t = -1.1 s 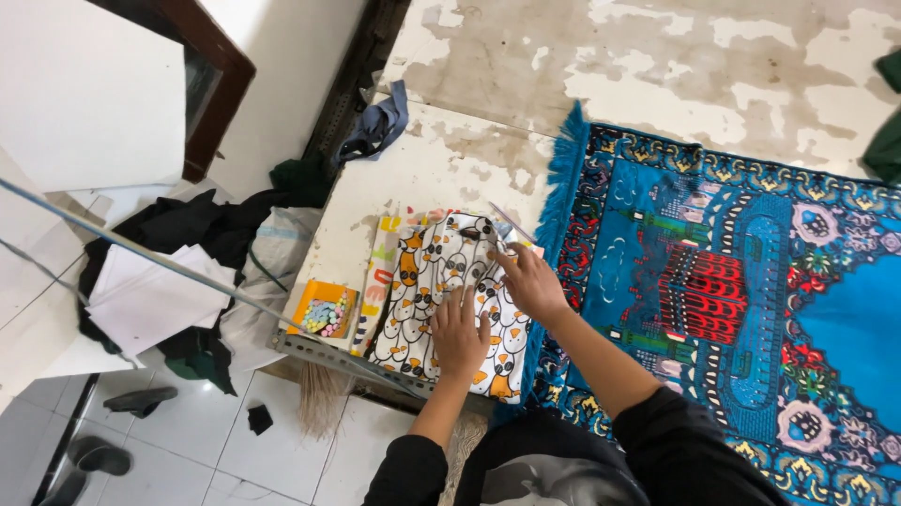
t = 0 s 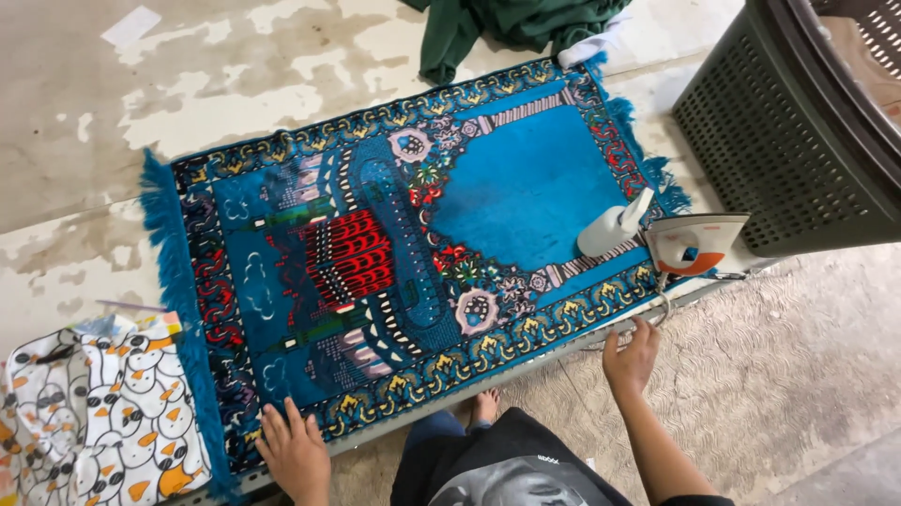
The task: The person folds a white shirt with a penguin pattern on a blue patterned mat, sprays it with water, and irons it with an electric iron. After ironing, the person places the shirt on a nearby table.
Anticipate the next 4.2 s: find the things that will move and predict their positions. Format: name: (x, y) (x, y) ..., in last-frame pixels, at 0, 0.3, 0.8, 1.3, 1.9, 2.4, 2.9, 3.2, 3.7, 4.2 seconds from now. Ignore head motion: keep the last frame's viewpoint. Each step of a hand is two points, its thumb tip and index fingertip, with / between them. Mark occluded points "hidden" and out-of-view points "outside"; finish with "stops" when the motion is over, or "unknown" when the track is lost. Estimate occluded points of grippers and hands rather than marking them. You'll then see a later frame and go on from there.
white and orange electric iron: (693, 242) (693, 242) (694, 235) (716, 174) (721, 181) stops
white spray bottle: (611, 229) (611, 229) (611, 229) (611, 229) (611, 229) (609, 223) (718, 239) stops
left hand: (311, 417)/(286, 401) (316, 410)/(281, 409) (315, 412)/(278, 422) (407, 396)/(373, 398) (411, 396)/(372, 399) (410, 399)/(369, 397) (410, 398)/(370, 400) (389, 387)/(345, 389) (381, 394)/(339, 391) (402, 343)/(376, 346)
right hand: (613, 330)/(635, 320) (682, 281)/(738, 281) (695, 256)/(705, 260) (722, 189)/(737, 187) (708, 198)/(743, 202) (592, 239)/(612, 209) (690, 243)/(746, 234) (632, 288)/(652, 267) (632, 297)/(646, 275) (622, 271)/(627, 267)

